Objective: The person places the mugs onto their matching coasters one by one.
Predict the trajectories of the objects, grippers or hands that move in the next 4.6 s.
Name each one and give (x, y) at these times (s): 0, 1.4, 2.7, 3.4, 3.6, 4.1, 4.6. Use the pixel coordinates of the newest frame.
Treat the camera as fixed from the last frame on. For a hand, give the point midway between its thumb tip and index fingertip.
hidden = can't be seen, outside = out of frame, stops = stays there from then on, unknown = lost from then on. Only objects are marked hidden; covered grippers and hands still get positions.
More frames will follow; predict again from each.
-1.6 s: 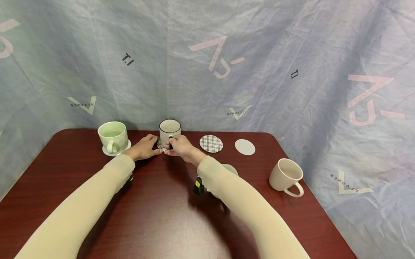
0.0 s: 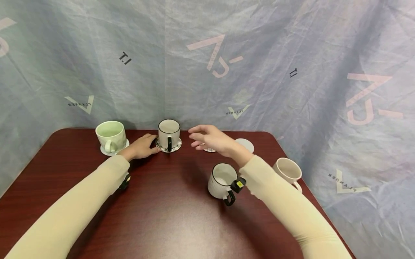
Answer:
left hand: (159, 142) (178, 134) (204, 142) stops
right hand: (190, 134) (246, 155) (246, 172) (244, 176) (244, 176) (243, 177) (242, 180)

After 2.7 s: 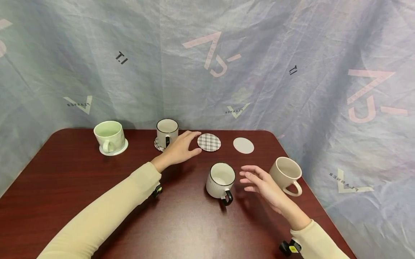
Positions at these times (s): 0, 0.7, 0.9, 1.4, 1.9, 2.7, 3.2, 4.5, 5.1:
right hand: (244, 171) (242, 176) (242, 176) (241, 177) (240, 179) (239, 181) (239, 182) (232, 194) (229, 196)

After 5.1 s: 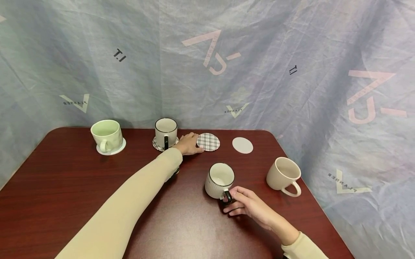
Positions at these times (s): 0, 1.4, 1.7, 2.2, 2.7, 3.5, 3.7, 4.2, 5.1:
white mug with black rim and handle: (220, 181) (220, 180) (220, 177) (224, 164) (225, 148) (218, 135) (217, 133) (214, 132) (211, 132)
right hand: (228, 196) (226, 197) (228, 194) (232, 179) (232, 161) (224, 144) (222, 142) (220, 140) (216, 139)

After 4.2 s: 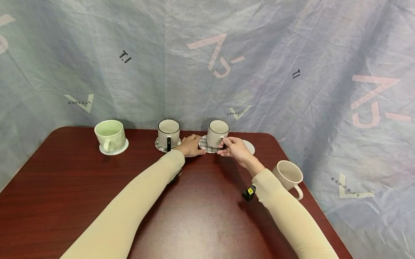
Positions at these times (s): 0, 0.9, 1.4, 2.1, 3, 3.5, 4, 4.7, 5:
right hand: (223, 142) (218, 141) (217, 142) (217, 143) (228, 142) (243, 144) (260, 151) (276, 169) (286, 178)

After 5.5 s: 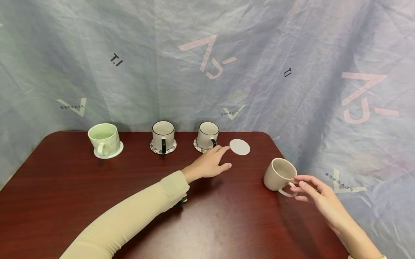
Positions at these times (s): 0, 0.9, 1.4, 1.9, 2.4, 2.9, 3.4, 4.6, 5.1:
left hand: (231, 156) (240, 154) (242, 152) (241, 151) (239, 149) (237, 149) stops
right hand: (297, 181) (305, 184) (302, 184) (299, 183) (297, 184) (296, 185) (292, 186) (290, 190) (291, 189)

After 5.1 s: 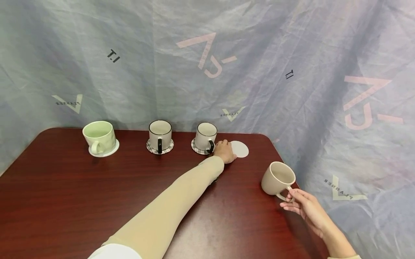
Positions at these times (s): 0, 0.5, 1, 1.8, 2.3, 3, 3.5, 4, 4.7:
beige mug: (278, 178) (276, 173) (271, 160) (256, 142) (250, 139) (245, 138) stops
right hand: (289, 195) (287, 188) (280, 175) (264, 154) (257, 147) (252, 146) (251, 146) stops

